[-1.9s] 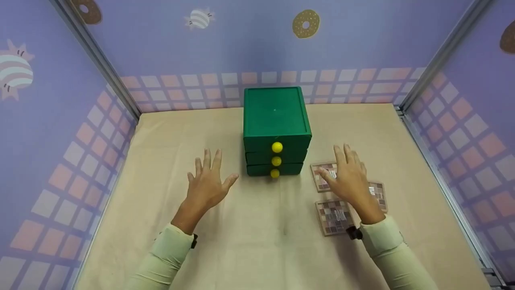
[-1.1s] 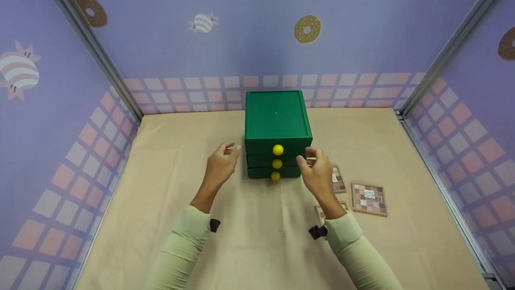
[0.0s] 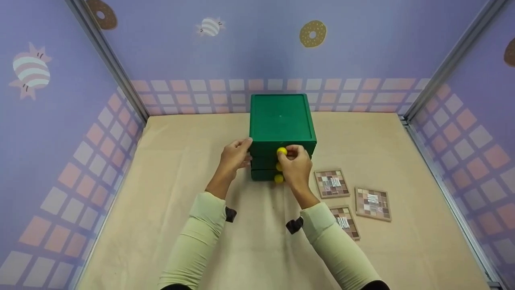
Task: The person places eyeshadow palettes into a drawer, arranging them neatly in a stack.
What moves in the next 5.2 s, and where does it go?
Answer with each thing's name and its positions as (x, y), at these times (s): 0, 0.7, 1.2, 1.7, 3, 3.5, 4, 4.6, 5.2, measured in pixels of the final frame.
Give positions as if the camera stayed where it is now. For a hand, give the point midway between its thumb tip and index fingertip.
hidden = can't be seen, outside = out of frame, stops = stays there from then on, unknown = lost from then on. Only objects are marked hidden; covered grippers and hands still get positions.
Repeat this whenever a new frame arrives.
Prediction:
green drawer with yellow knob: (282, 149) (283, 155) (284, 164) (285, 176) stops
square eyeshadow palette: (342, 223) (342, 223) (342, 223) (342, 223) (342, 223) (342, 223) (336, 221) (338, 203) (336, 151)
right hand: (280, 148) (281, 156) (283, 170) (285, 192) (335, 206) (331, 221) (331, 225) (334, 207) (336, 163)

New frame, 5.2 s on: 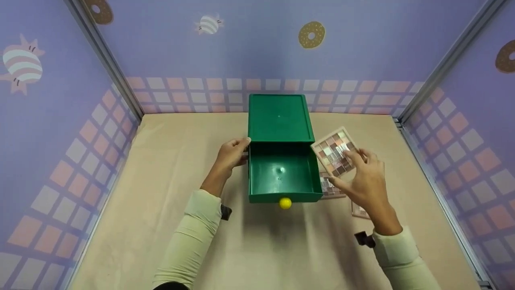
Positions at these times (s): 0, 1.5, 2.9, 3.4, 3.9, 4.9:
square eyeshadow palette: (336, 152) (280, 175) stops
square eyeshadow palette: (331, 186) (331, 186) (331, 186) (329, 181) (329, 182) (335, 165)
right hand: (334, 163) (285, 172) (323, 178) (318, 184) (317, 182) (329, 164)

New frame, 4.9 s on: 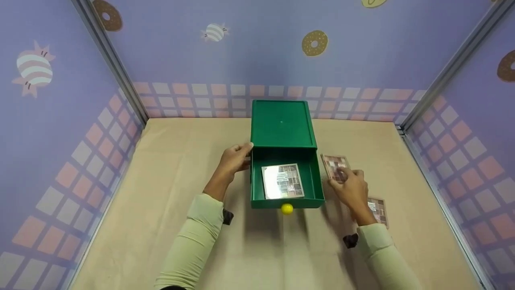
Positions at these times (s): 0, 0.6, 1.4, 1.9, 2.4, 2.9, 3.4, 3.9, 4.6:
square eyeshadow palette: (337, 171) (336, 143) (291, 164) (285, 175) (286, 179) stops
right hand: (331, 170) (332, 149) (298, 174) (292, 179) (294, 177) (308, 160) (335, 158) (354, 181) (359, 211)

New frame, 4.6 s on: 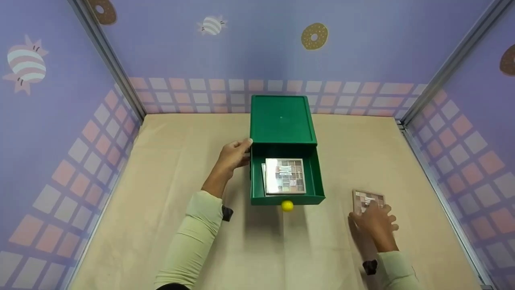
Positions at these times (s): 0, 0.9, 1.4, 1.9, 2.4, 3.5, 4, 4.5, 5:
square eyeshadow palette: (369, 206) (369, 205) (368, 202) (361, 182) (349, 156) (288, 171) (283, 172) (285, 178) (289, 174)
right hand: (359, 206) (361, 206) (360, 200) (356, 182) (345, 161) (295, 175) (292, 177) (294, 166) (305, 165)

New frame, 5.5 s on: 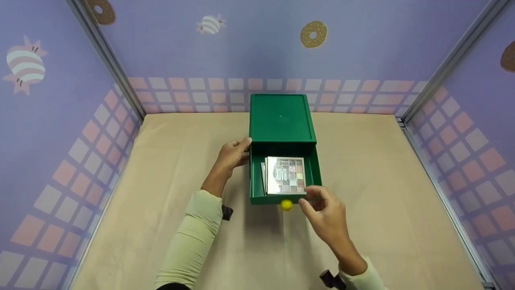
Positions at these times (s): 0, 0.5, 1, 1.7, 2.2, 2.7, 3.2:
green drawer with yellow knob: (285, 178) (285, 177) (286, 176) (285, 168) (283, 159) (282, 150) (282, 149)
right hand: (299, 192) (285, 203) (284, 201) (284, 182) (282, 165) (280, 151) (280, 149)

